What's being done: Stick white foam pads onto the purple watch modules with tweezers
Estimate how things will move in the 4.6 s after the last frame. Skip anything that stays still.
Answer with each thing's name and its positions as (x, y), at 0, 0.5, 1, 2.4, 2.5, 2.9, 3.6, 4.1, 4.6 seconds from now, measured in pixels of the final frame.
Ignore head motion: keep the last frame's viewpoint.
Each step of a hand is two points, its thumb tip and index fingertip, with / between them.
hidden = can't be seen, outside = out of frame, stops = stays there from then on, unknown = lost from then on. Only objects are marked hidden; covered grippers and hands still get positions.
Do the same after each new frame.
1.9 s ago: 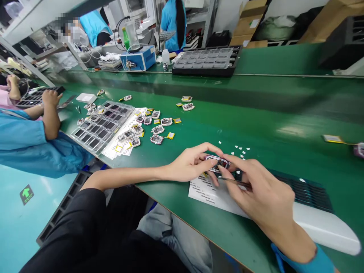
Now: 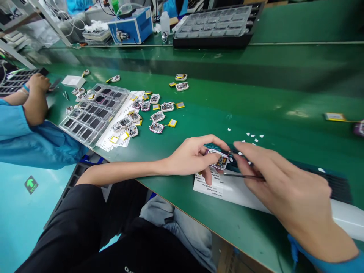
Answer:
purple watch module with yellow battery: (218, 159) (219, 160) (219, 161) (217, 171) (217, 173) (217, 171) (216, 168) (225, 165) (230, 170)
metal tweezers: (245, 176) (234, 186) (229, 187) (269, 163) (272, 162) (263, 169) (277, 163) (281, 161) (277, 163)
small white foam pad: hidden hidden hidden hidden hidden hidden (231, 180) (230, 165) (231, 167)
left hand: (221, 157)/(228, 153) (224, 159)/(223, 153) (228, 165)/(221, 157) (215, 174)/(226, 174) (214, 175)/(225, 176) (215, 173)/(223, 175) (216, 170)/(224, 171) (220, 174)/(232, 161) (225, 183)/(241, 167)
right hand: (242, 154)/(238, 140) (243, 165)/(234, 150) (228, 169)/(237, 151) unknown

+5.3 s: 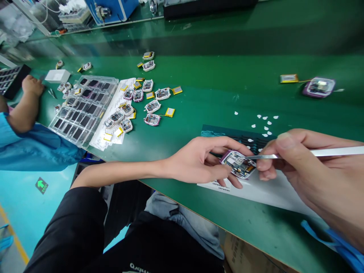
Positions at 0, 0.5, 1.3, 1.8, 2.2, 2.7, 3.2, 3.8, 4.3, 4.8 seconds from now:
purple watch module with yellow battery: (239, 164) (239, 164) (227, 137) (230, 152) (229, 153) (249, 126) (223, 115) (216, 122) (219, 127) (224, 130)
metal tweezers: (304, 154) (307, 154) (318, 140) (306, 138) (301, 140) (338, 151) (310, 178) (270, 188) (264, 186) (285, 177)
left hand: (231, 180)/(250, 158) (239, 174)/(252, 158) (230, 132)/(230, 134) (228, 150)/(231, 148) (225, 149)/(230, 148) (223, 123)/(243, 123) (225, 112)/(222, 124) (222, 126)/(205, 127) (234, 133)/(207, 130) (250, 137)/(223, 129)
right hand: (271, 136)/(265, 158) (266, 136)/(263, 157) (261, 136)/(258, 138) (257, 137)/(250, 138) (254, 137)/(246, 143) (274, 134)/(263, 129) (273, 179)/(268, 156) (251, 163)/(238, 149) (243, 163)/(231, 150) (246, 163)/(230, 146)

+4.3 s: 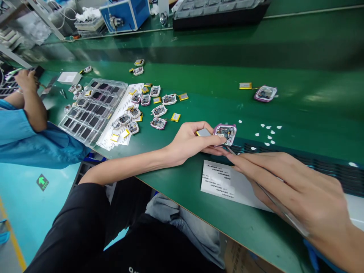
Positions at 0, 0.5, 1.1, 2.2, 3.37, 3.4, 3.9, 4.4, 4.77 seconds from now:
purple watch module with yellow battery: (225, 134) (230, 137) (230, 133) (246, 83) (188, 84) stops
purple watch module with yellow battery: (265, 94) (265, 94) (265, 94) (265, 94) (225, 154) (226, 154) (223, 161) (226, 168) (225, 165)
metal tweezers: (267, 192) (288, 184) (314, 189) (289, 154) (253, 178) (252, 178) (269, 179) (262, 190) (258, 178)
left hand: (239, 140)/(212, 136) (254, 145)/(228, 135) (242, 146)/(223, 134) (244, 88)/(244, 85) (228, 155)/(240, 151) (228, 155)/(240, 150) (227, 159)/(234, 161) (230, 165)/(236, 167) (228, 164)/(234, 156)
right hand: (247, 169)/(237, 155) (250, 169)/(235, 152) (262, 166)/(252, 145) (267, 154)/(252, 140) (246, 160)/(236, 155) (246, 161)/(236, 155) (246, 159)/(237, 157) (263, 157)/(255, 138) (254, 161)/(250, 143)

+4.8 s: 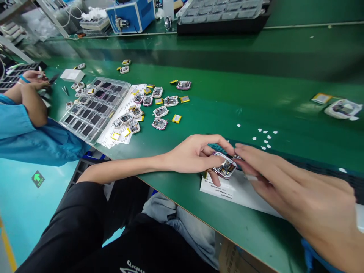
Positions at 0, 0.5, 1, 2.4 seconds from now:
purple watch module with yellow battery: (224, 165) (223, 164) (217, 162) (227, 182)
left hand: (226, 165)/(232, 157) (225, 168)/(225, 159) (225, 167)/(225, 162) (233, 182)/(234, 185)

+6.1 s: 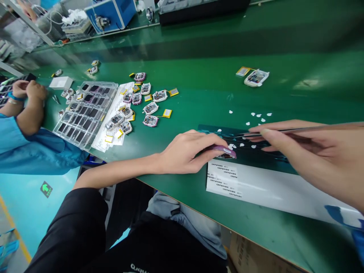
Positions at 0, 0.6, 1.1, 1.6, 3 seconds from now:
purple watch module with yellow battery: (224, 152) (223, 155) (194, 111) (203, 123) (205, 127)
metal tweezers: (299, 131) (286, 136) hidden hidden (259, 184)
left hand: (224, 152)/(227, 151) (221, 152)/(223, 153) (191, 110)/(196, 114) (216, 124)/(195, 127) (228, 129)/(200, 130)
right hand: (260, 131)/(252, 144) (256, 135)/(248, 132) unknown

